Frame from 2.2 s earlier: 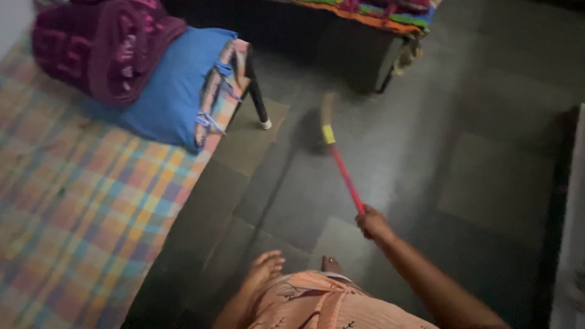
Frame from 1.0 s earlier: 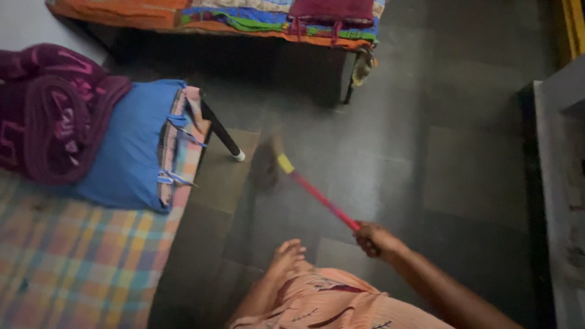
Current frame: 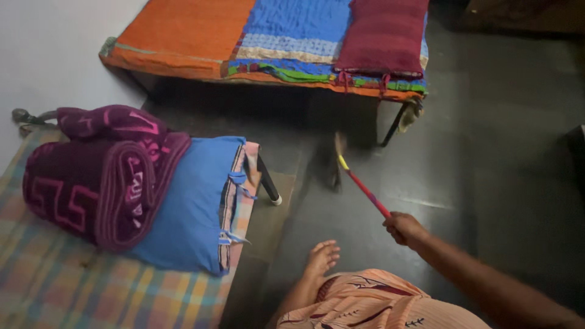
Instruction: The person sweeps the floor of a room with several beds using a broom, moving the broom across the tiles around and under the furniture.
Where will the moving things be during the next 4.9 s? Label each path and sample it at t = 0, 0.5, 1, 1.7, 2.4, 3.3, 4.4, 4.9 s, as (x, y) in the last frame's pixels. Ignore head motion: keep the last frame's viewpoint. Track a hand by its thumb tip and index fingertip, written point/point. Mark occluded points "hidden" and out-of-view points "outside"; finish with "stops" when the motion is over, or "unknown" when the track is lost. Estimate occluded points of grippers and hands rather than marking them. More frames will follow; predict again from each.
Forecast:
broom with red and yellow handle: (356, 181) (292, 170) (275, 123) (283, 113) (301, 117) (392, 150) (490, 191) (517, 307)
left hand: (333, 242)/(335, 239) (320, 198)/(320, 194) (312, 150)/(318, 157) (304, 133)/(305, 138) (309, 149)/(311, 153) (379, 196)/(380, 201) (458, 244)/(454, 249) (499, 271)/(494, 281)
right hand: (385, 223)/(384, 222) (327, 182)/(331, 183) (312, 147)/(307, 149) (296, 138)/(294, 140) (294, 147)/(291, 145) (367, 197)/(369, 197) (438, 249)/(439, 245) (490, 286)/(487, 281)

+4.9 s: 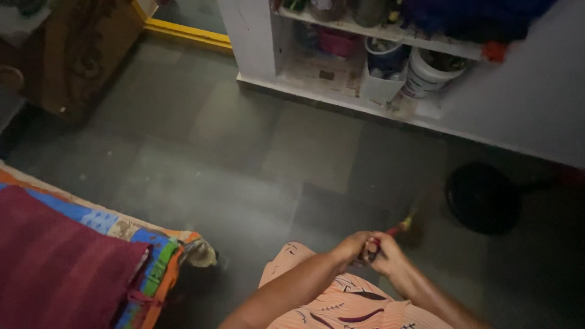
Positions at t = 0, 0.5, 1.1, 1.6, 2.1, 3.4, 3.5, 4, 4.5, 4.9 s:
broom with red and yellow handle: (396, 229) (270, 156) (348, 115) (247, 74) (229, 128) (227, 69) (223, 55) (249, 63) (167, 32) (213, 30)
left hand: (367, 235)/(376, 242) (281, 189)/(283, 189) (321, 131)/(322, 138) (283, 114)/(274, 120) (272, 109)/(268, 118) (273, 97)/(276, 100) (268, 92)/(270, 95) (251, 78)/(255, 82) (210, 91)/(213, 90) (198, 74)/(202, 74)
right hand: (374, 236)/(370, 238) (280, 184)/(283, 188) (322, 132)/(323, 134) (264, 104)/(271, 102) (292, 110)/(291, 114) (284, 77)/(283, 78) (283, 66)/(281, 69) (258, 81)/(265, 78) (205, 55)/(205, 57) (210, 52)/(217, 52)

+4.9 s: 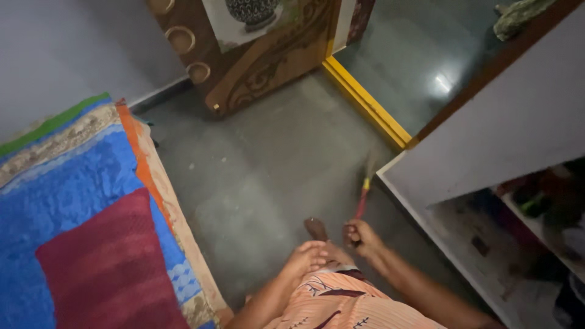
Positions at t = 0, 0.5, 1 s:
broom with red and yellow handle: (363, 197) (329, 133) (408, 139)
left hand: (318, 248)/(323, 244) (337, 201)/(334, 197) (365, 174)/(362, 173)
right hand: (345, 221)/(354, 228) (356, 181)/(357, 183) (377, 149)/(385, 153)

